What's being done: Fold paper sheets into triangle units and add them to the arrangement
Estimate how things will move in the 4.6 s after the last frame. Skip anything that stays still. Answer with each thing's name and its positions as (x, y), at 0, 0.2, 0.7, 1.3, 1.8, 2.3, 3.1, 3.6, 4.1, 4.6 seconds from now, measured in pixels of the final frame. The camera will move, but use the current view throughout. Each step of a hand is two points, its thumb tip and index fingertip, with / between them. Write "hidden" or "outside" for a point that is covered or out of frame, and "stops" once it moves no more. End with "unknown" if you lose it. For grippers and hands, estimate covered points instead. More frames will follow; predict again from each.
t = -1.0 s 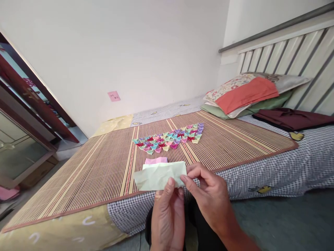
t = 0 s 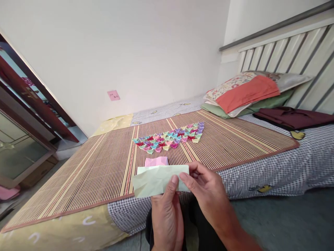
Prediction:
light green paper sheet: (161, 180) (161, 181) (169, 174) (159, 186) (149, 186) (161, 190) (175, 179) (167, 183) (165, 178) (166, 183)
left hand: (174, 175)/(167, 170) (173, 174)/(169, 169) (144, 183)/(148, 179) (171, 182)/(163, 172) (161, 180)/(152, 175) (167, 189)/(171, 202) (153, 179)/(155, 178) (169, 175)/(167, 170) (163, 174)/(157, 167) (165, 178)/(156, 166)
right hand: (179, 173)/(181, 175) (180, 170)/(182, 180) (185, 166)/(186, 173) (174, 173)/(177, 182) (175, 189)/(182, 202) (175, 180)/(179, 191) (189, 171)/(191, 180) (183, 173)/(185, 183) (193, 170)/(189, 163) (191, 186)/(176, 185)

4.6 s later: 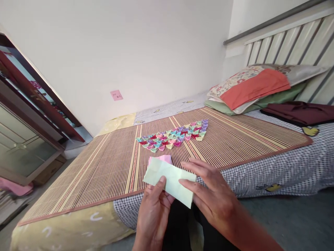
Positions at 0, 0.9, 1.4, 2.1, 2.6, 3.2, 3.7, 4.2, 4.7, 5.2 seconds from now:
light green paper sheet: (170, 181) (169, 180) (169, 182) (168, 182) (166, 181) (166, 181) (166, 177) (183, 172) (179, 177) (189, 214)
left hand: (168, 176)/(160, 164) (175, 182)/(172, 175) (175, 184)/(175, 182) (174, 183)/(172, 177) (178, 181)/(175, 181) (175, 181)/(171, 183) (174, 181)/(170, 171) (165, 184)/(166, 176) (168, 184)/(169, 184) (186, 195)/(191, 201)
right hand: (196, 184)/(180, 184) (185, 190)/(180, 194) (190, 178)/(195, 189) (188, 175)/(193, 187) (186, 176)/(192, 184) (186, 180)/(189, 189) (188, 180)/(186, 179) (191, 173)/(193, 182) (188, 176)/(191, 187) (193, 194)/(189, 193)

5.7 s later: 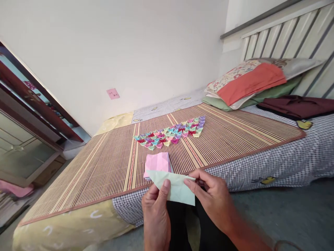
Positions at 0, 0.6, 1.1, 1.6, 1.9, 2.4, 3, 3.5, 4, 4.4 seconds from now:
light green paper sheet: (174, 187) (170, 187) (168, 180) (171, 182) (172, 182) (171, 180) (167, 181) (163, 184) (173, 186) (182, 179)
left hand: (169, 180)/(171, 176) (166, 179)/(168, 177) (172, 181)/(175, 176) (175, 182)/(179, 181) (176, 183)/(180, 180) (179, 182)/(181, 181) (171, 180)/(170, 177) (168, 183)/(167, 178) (181, 189)/(182, 186) (176, 191)/(180, 197)
right hand: (185, 180)/(187, 189) (197, 185)/(177, 178) (184, 182)/(184, 189) (181, 180)/(185, 190) (181, 180)/(185, 190) (182, 179)/(188, 190) (192, 178)/(194, 185) (186, 180)/(184, 190) (178, 181)/(180, 192) (186, 172)/(188, 182)

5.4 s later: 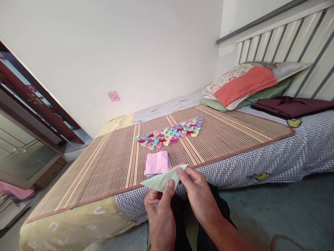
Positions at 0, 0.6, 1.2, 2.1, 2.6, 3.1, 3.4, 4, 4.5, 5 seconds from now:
light green paper sheet: (165, 179) (168, 178) (166, 178) (169, 176) (172, 175) (170, 175) (172, 175) (172, 175) (174, 175) (169, 175)
left hand: (173, 180)/(172, 173) (174, 176)/(173, 170) (168, 172)/(167, 171) (175, 174)/(175, 173) (176, 171)/(175, 171) (174, 171)/(173, 172) (176, 170)/(174, 173) (176, 170)/(171, 169) (177, 171)/(174, 172) (171, 172)/(170, 175)
right hand: (174, 167)/(172, 181) (173, 171)/(174, 174) (169, 176)/(176, 184) (179, 165)/(187, 182) (179, 166)/(179, 177) (187, 157)/(181, 165) (184, 159)/(180, 164) (173, 180)/(173, 179) (176, 180)/(179, 177) (197, 159)/(193, 162)

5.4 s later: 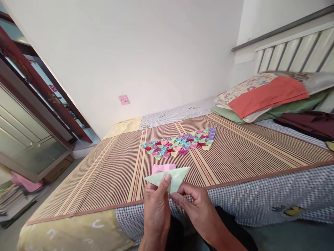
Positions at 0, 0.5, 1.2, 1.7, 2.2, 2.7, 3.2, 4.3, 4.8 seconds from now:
light green paper sheet: (168, 178) (172, 152) (172, 157) (169, 154) (170, 150) (169, 150) (168, 154) (166, 151) (166, 152)
left hand: (169, 173)/(168, 174) (173, 152)/(170, 143) (173, 159)/(170, 145) (166, 152)/(165, 146) (162, 147)/(163, 152) (162, 144)/(166, 154) (165, 148)/(167, 153) (165, 147)/(165, 150) (162, 147)/(165, 153)
right hand: (170, 194)/(174, 206) (177, 139)/(175, 143) (170, 153)/(170, 155) (170, 150)/(170, 152) (166, 149)/(167, 149) (169, 144)/(169, 149) (170, 148)/(165, 151) (168, 144)/(171, 150) (165, 146)/(168, 152)

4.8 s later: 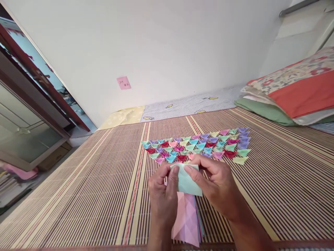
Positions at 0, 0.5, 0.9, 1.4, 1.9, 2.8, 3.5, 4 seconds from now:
light green paper sheet: (186, 178) (187, 179) (175, 168) (173, 169) (168, 165) (172, 172) (186, 164) (181, 171)
left hand: (178, 166)/(183, 175) (188, 173)/(186, 176) (172, 162)/(173, 161) (173, 162)/(173, 159) (170, 160)/(165, 152) (163, 164)/(164, 172) (180, 169)/(169, 149) (177, 169)/(178, 165)
right hand: (186, 166)/(191, 179) (185, 165)/(191, 177) (180, 173)/(183, 180) (188, 162)/(190, 179) (182, 168)/(181, 168) (178, 171)/(187, 181) (186, 156)/(182, 157) (180, 162)/(184, 168)

